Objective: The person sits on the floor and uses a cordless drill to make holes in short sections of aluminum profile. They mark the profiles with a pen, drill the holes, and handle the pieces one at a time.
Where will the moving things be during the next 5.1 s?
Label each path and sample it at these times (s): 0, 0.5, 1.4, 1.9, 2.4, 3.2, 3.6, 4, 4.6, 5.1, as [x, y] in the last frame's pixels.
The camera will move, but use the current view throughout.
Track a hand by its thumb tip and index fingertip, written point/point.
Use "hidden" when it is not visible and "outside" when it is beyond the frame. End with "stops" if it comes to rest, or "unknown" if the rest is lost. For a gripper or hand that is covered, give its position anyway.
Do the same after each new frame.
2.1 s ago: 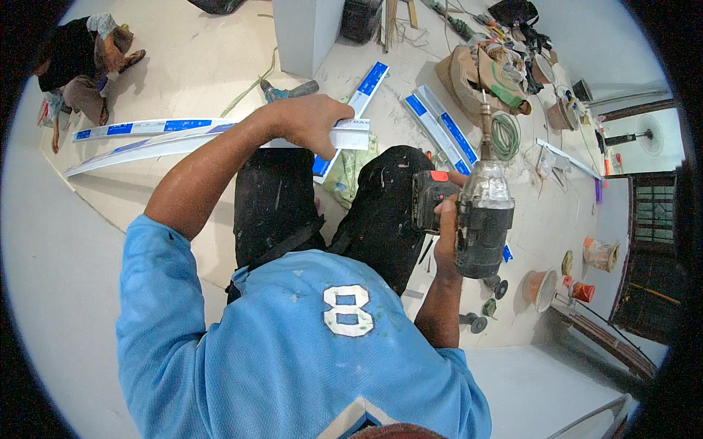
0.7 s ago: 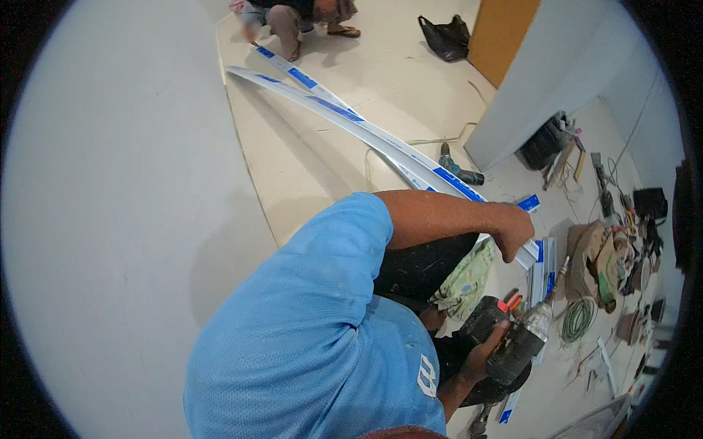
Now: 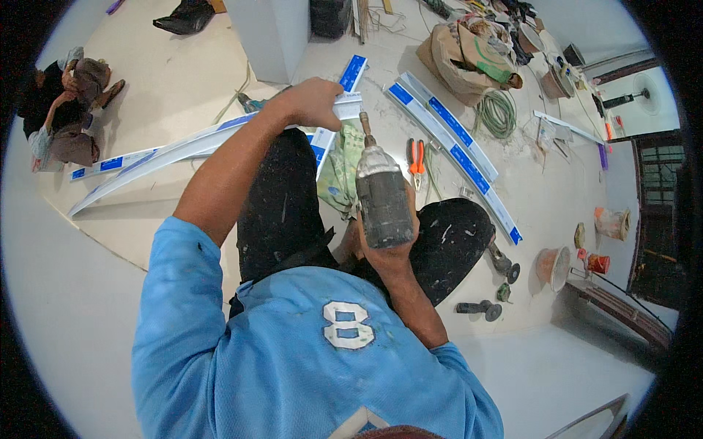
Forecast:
black and silver cordless drill: [382, 198] [376, 195] [370, 188] stops
right hand: [355, 208]/[390, 172] [356, 212]/[394, 161] [354, 206]/[390, 158] [353, 205]/[389, 157] [356, 203]/[387, 161] [356, 204]/[388, 161] [353, 206]/[387, 157] [354, 204]/[385, 158] stops

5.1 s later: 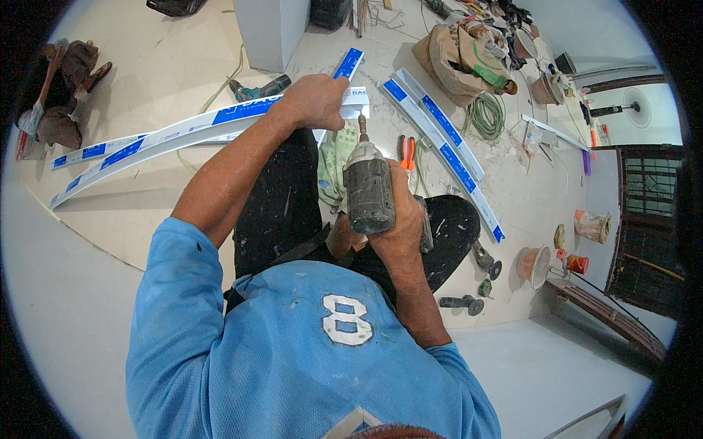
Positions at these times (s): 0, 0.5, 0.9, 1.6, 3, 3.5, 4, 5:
right hand: [352, 204]/[387, 160] [353, 202]/[386, 161] [354, 202]/[388, 160] [354, 198]/[392, 148] [352, 211]/[399, 152] [350, 208]/[394, 152] stops

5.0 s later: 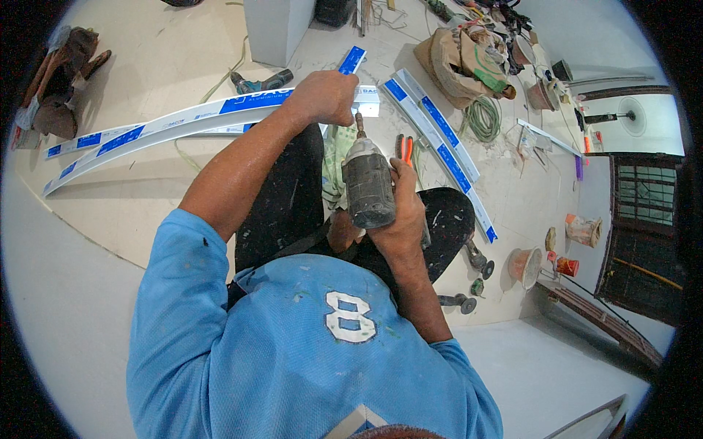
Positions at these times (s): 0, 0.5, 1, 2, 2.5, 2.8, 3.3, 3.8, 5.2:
long white aluminum profile with blue labels: [202, 116] [202, 116] [203, 116] [203, 116] [202, 116] [201, 115] [202, 115] [202, 116] [167, 126]

